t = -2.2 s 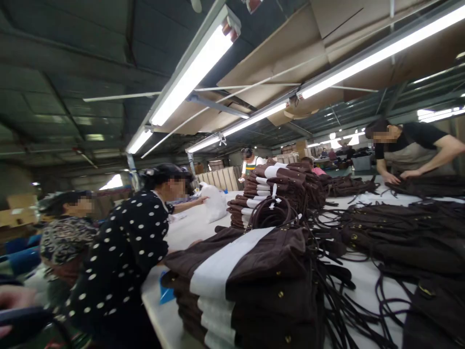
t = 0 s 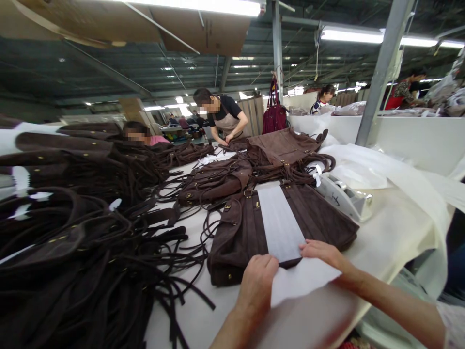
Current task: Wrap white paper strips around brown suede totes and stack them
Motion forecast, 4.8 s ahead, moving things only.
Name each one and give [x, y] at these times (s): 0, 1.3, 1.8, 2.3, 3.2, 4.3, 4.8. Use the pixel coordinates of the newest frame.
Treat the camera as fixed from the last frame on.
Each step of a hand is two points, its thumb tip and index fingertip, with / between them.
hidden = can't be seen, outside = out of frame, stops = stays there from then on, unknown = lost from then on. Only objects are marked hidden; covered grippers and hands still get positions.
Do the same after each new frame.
white paper strip: [287, 247] [277, 220] [274, 212] [273, 209] [276, 219] [275, 217] [274, 216]
piece of clear tape: hidden hidden hidden [347, 185] [290, 217] [283, 206] [283, 211]
left hand: [276, 271]/[278, 274] [278, 238]/[282, 237] [277, 230]/[281, 222] [277, 229]/[283, 222] [283, 233]/[286, 229] [286, 235]/[289, 220] [285, 234]/[289, 223]
right hand: [310, 259]/[303, 261] [293, 236]/[291, 240] [324, 179]/[322, 182] [345, 183]/[348, 187] [293, 215]/[297, 217] [283, 201]/[284, 202] [283, 206]/[286, 208]

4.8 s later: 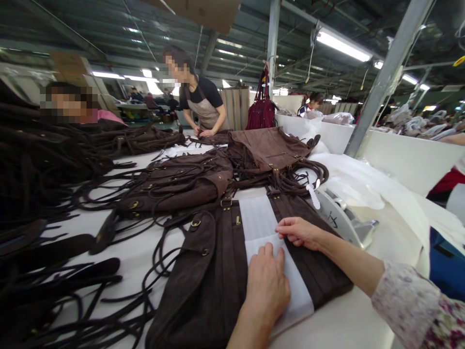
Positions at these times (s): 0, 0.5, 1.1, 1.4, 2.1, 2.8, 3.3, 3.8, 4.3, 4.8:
white paper strip: [265, 244] [267, 243] [267, 241] [267, 243] [265, 244] [266, 231] [263, 233] [264, 246] [268, 259] [266, 256]
piece of clear tape: hidden hidden hidden hidden hidden hidden [358, 208] [393, 261] [251, 251] [248, 245]
left hand: [280, 275]/[284, 256] [278, 273]/[279, 244] [279, 270]/[281, 242] [281, 271]/[282, 245] [281, 270]/[280, 244] [256, 264]/[267, 255] [260, 265]/[269, 259] [267, 284]/[273, 269] [279, 292]/[275, 275] [280, 294]/[276, 270]
right hand: [277, 231]/[280, 232] [276, 230]/[276, 233] [276, 230]/[275, 233] [276, 227]/[277, 223] [273, 228]/[278, 216] [345, 198]/[340, 203] [359, 206]/[367, 211] [390, 261]/[403, 267] [252, 247]/[253, 248] [249, 242]/[251, 244]

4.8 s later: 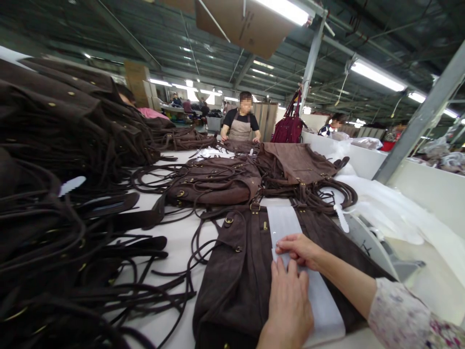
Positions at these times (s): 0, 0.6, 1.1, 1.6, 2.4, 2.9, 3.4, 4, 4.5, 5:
brown suede tote: [287, 271] [287, 271] [287, 271] [287, 271] [304, 227] [304, 235] [296, 237] [294, 239] [303, 247] [301, 246]
white paper strip: [296, 260] [296, 260] [294, 258] [299, 261] [320, 233] stops
left hand: [309, 300]/[303, 277] [304, 300]/[302, 280] [303, 302]/[299, 282] [300, 298]/[299, 278] [346, 237]/[361, 243] [356, 241]/[347, 222] [370, 271]/[377, 249] [375, 286]/[388, 272] [375, 276]/[384, 259] [375, 287]/[396, 271]
right hand: [278, 244]/[278, 247] [279, 232]/[280, 227] [278, 231]/[276, 225] [315, 250]/[301, 246] [377, 246]/[368, 247] unknown

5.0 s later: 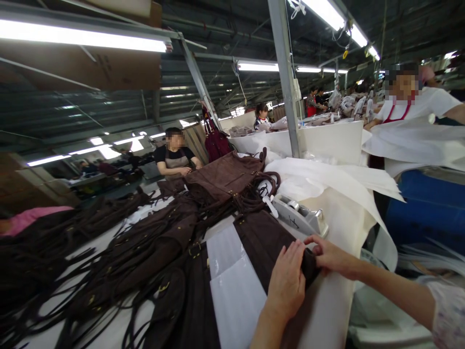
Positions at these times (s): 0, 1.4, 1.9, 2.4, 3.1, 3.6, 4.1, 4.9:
brown suede tote: [232, 281] [234, 326] [234, 326] [232, 340] [231, 314] [240, 321] [248, 307] [244, 315]
right hand: [312, 263]/[306, 247] [293, 285]/[280, 261] [306, 246]/[296, 238] outside outside outside outside outside

